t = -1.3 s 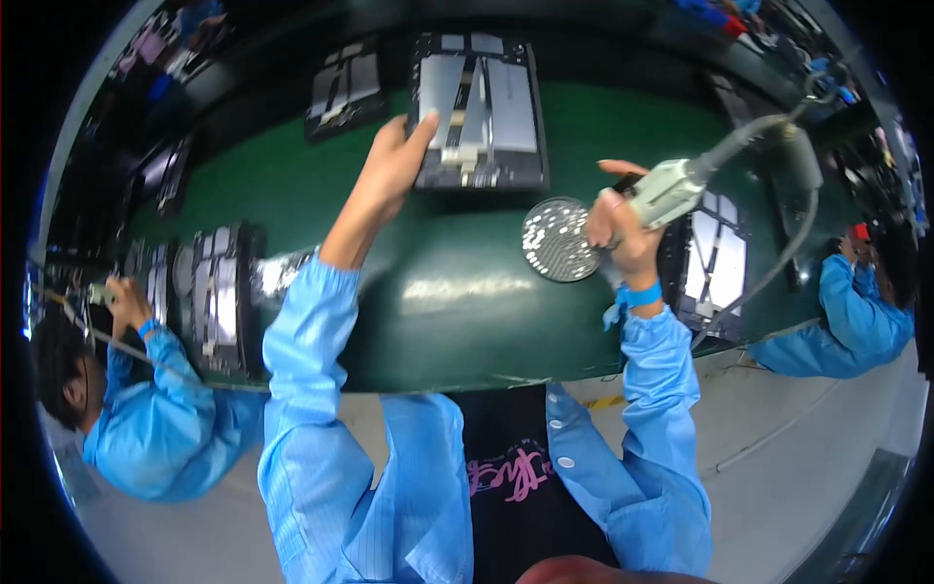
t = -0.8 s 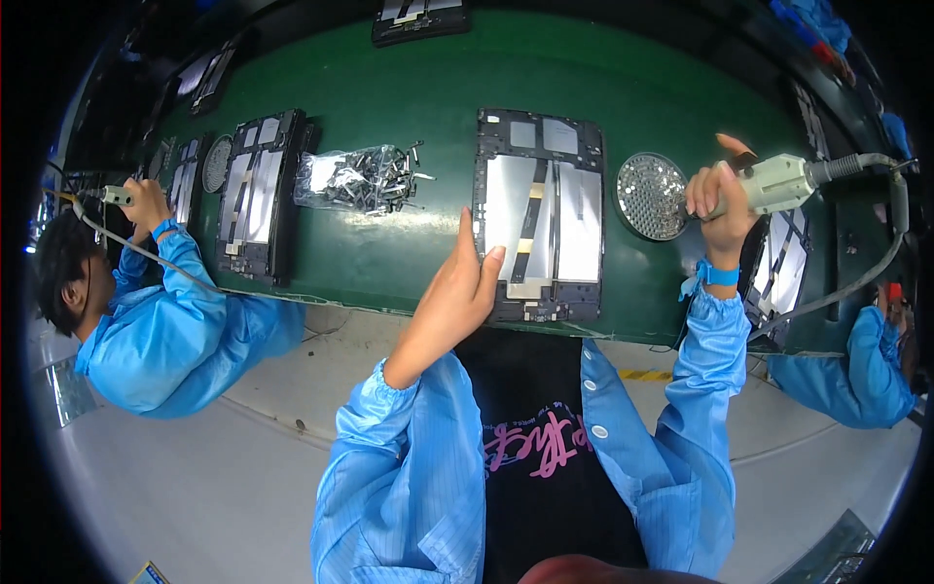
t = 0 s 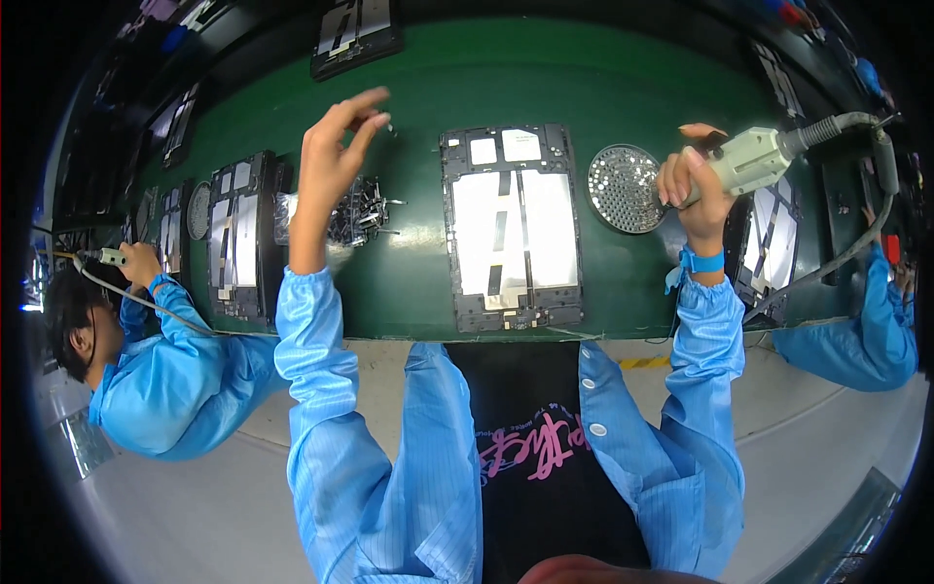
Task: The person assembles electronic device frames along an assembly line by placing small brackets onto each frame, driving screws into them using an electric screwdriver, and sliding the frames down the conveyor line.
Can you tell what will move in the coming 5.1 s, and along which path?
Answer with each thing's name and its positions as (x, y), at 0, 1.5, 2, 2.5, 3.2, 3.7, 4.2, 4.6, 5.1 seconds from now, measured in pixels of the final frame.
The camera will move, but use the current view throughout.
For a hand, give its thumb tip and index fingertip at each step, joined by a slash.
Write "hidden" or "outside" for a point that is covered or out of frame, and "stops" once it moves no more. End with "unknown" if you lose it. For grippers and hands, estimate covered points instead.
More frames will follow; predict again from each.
pale green electric screwdriver: (747, 162) (747, 165) (632, 83) (505, 54) (499, 56) (479, 55) (481, 59) (463, 75) (668, 38)
black tablet frame with silver panels: (512, 226) (512, 226) (512, 226) (512, 226) (512, 226) (512, 226) (512, 226) (529, 249) (479, 48)
small metal bracket: (388, 126) (450, 131) (463, 157) (474, 154) (473, 153) (475, 152) hidden hidden hidden
left hand: (389, 120)/(386, 105) (444, 136)/(447, 127) (457, 157)/(462, 151) (462, 158)/(467, 153) (465, 157)/(470, 149) (467, 153)/(469, 147) (438, 146)/(439, 142) (538, 359)/(522, 289) (486, 102)/(462, 58)
right hand: (692, 152)/(684, 127) (691, 157)/(680, 133) (559, 97)/(543, 94) (453, 80)/(436, 83) (454, 80)/(430, 80) (430, 85)/(434, 96) (419, 87)/(415, 85) (402, 98)/(408, 100) (608, 22)/(600, 29)

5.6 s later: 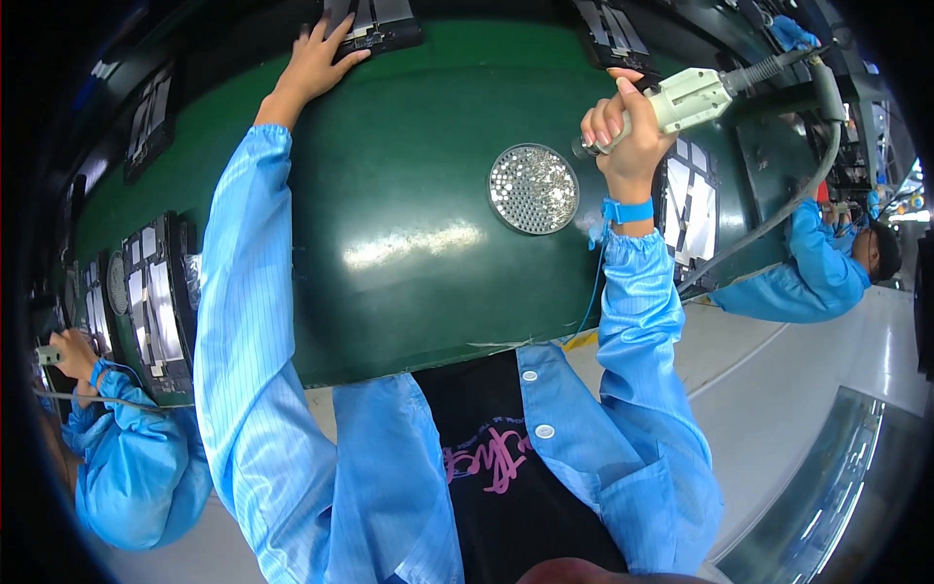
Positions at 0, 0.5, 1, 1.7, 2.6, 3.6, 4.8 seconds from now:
pale green electric screwdriver: (683, 102) (608, 108) (610, 114) (611, 120) (593, 120) (756, 58) (582, 79)
black tablet frame with silver panels: (372, 19) (238, 44) stops
left hand: (367, 54)/(356, 20) (397, 187)/(397, 174) (397, 185)/(397, 173) (396, 186)/(398, 170) (397, 183)/(398, 168) (393, 180)/(394, 165) (453, 234)/(456, 204)
right hand: (625, 82)/(614, 71) (539, 115)/(528, 109) (544, 117)/(532, 112) (539, 123)/(529, 117) (521, 126)/(509, 97) (701, 28)/outside (494, 100)/(443, 76)

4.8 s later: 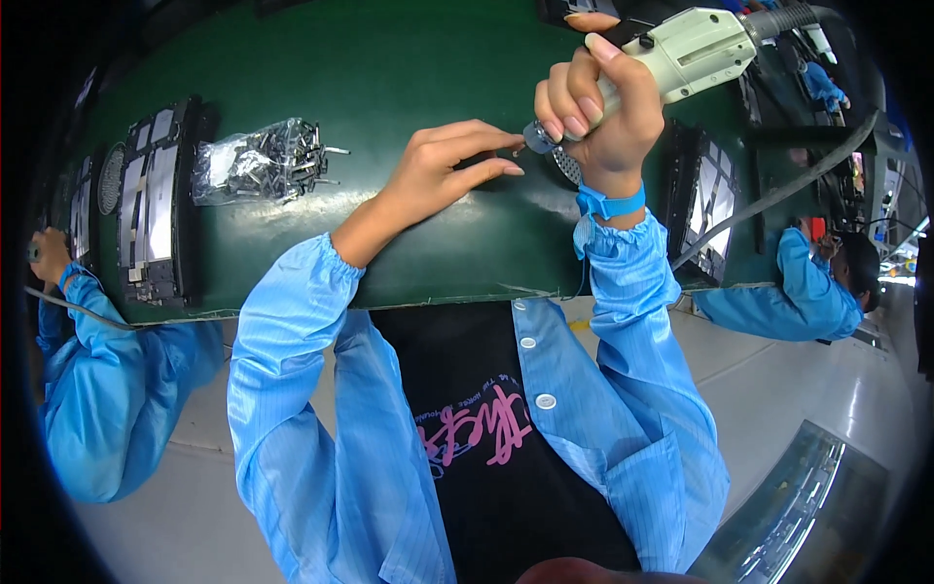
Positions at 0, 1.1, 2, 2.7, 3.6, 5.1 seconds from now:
pale green electric screwdriver: (689, 54) (685, 60) (817, 153) (835, 175) (706, 88) (671, 62)
black tablet frame with silver panels: hidden hidden outside (463, 62) (467, 195) (467, 195)
small metal bracket: hidden hidden hidden hidden (321, 153) (407, 100)
left hand: (511, 168)/(521, 140) (513, 176)/(516, 150) (533, 6)/outside (411, 78)/(370, 41) (322, 146)/(313, 141) (400, 101)/(400, 97)
right hand: (611, 46)/(567, 13) (600, 58)/(548, 18) (779, 114)/(776, 99) (810, 139)/(799, 111) (639, 77)/(626, 58) (593, 55)/(582, 42)

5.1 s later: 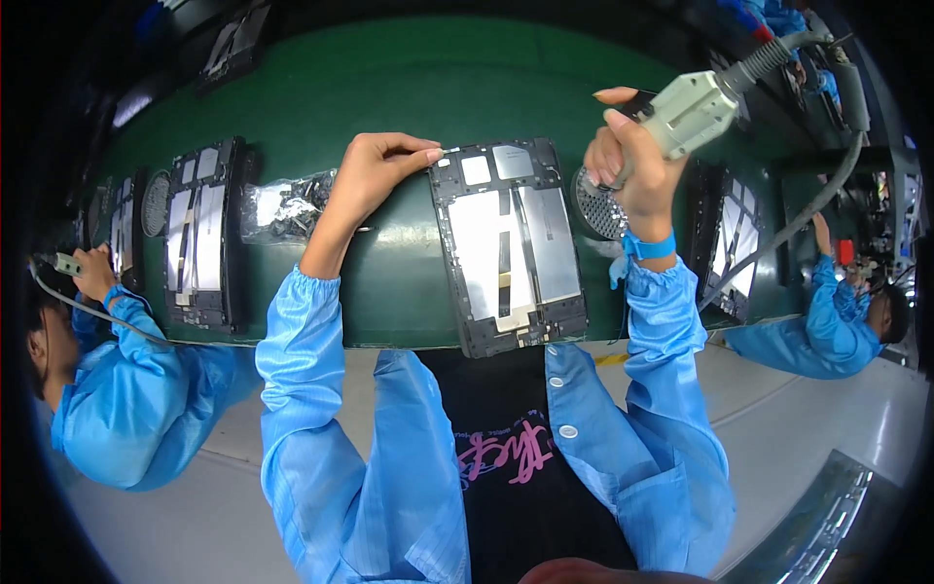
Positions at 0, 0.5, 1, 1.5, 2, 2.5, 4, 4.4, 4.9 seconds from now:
pale green electric screwdriver: (686, 117) (518, 58) (521, 56) (500, 55) (490, 56) (480, 51) (749, 149) (725, 165) (719, 167)
black tablet frame with silver panels: (506, 245) (506, 245) (506, 245) (506, 245) (506, 245) (506, 245) (477, 13) (377, 40) (377, 40)
left hand: (436, 154)/(436, 148) (439, 155)/(445, 149) (441, 158)/(448, 150) (442, 157)/(447, 147) (441, 158)/(447, 147) (431, 146)/(433, 141) (467, 51)/(456, 21) (514, 148)/(513, 134) (510, 153)/(508, 144)
right hand: (612, 115)/(602, 100) (446, 80)/(434, 82) (462, 75)/(437, 76) (442, 76)/(419, 75) (428, 77)/(444, 114) (413, 85)/(410, 90) (700, 130)/(688, 119) (676, 148)/(664, 140) (667, 153)/(654, 142)

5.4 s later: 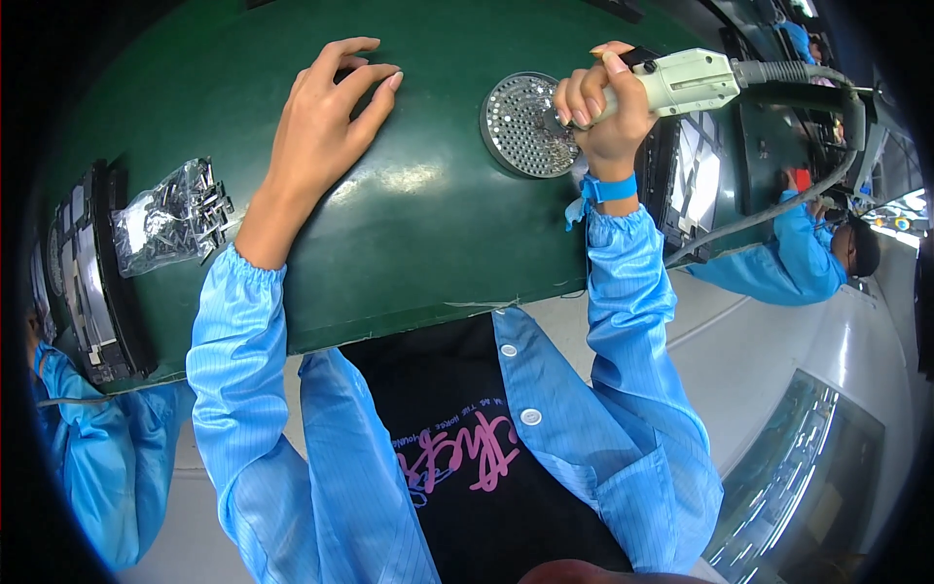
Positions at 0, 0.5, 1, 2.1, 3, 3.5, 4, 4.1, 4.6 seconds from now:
pale green electric screwdriver: (684, 83) (680, 73) (685, 82) (654, 80) (703, 93) stops
black tablet frame with silver panels: hidden hidden hidden outside (397, 216) stops
small metal bracket: hidden hidden hidden hidden hidden (194, 292) (222, 101) (228, 94) (305, 93)
right hand: (620, 63)/(600, 50) (613, 53)/(595, 50) (618, 56)/(591, 26) (595, 58)/(597, 45) (643, 62)/(628, 41) (640, 62)/(627, 39) (630, 64)/(623, 46) stops

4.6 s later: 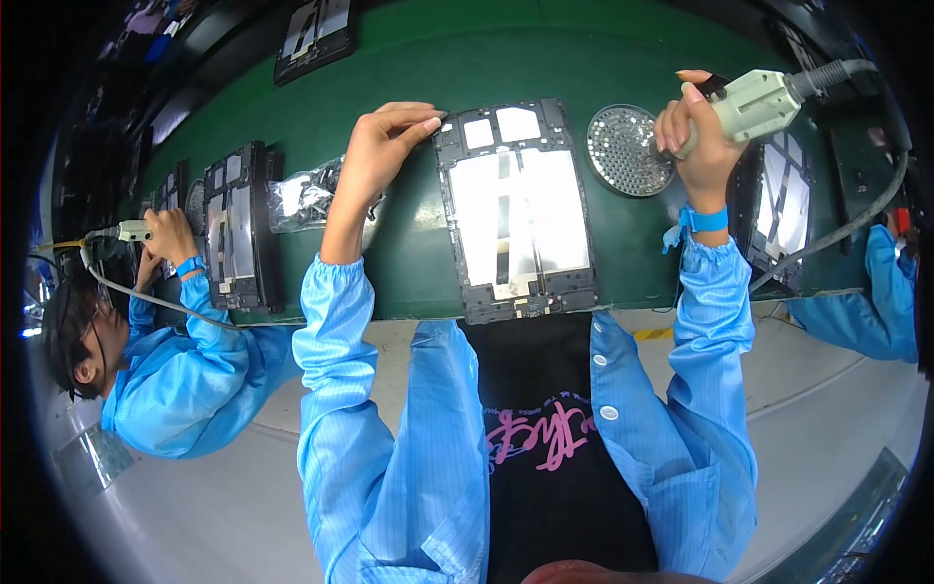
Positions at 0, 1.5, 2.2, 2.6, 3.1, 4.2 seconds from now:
pale green electric screwdriver: (752, 107) hidden (442, 31) (450, 31) (455, 35) (751, 89)
black tablet frame with silver panels: (514, 210) (514, 210) (514, 210) (514, 210) (532, 227) outside
small metal bracket: (442, 117) (465, 131) (464, 127) (468, 127) hidden hidden
left hand: (437, 124)/(438, 109) (452, 135)/(460, 127) (456, 136)/(462, 125) (457, 134)/(460, 128) (528, 333)/(504, 264) (487, 15)/outside

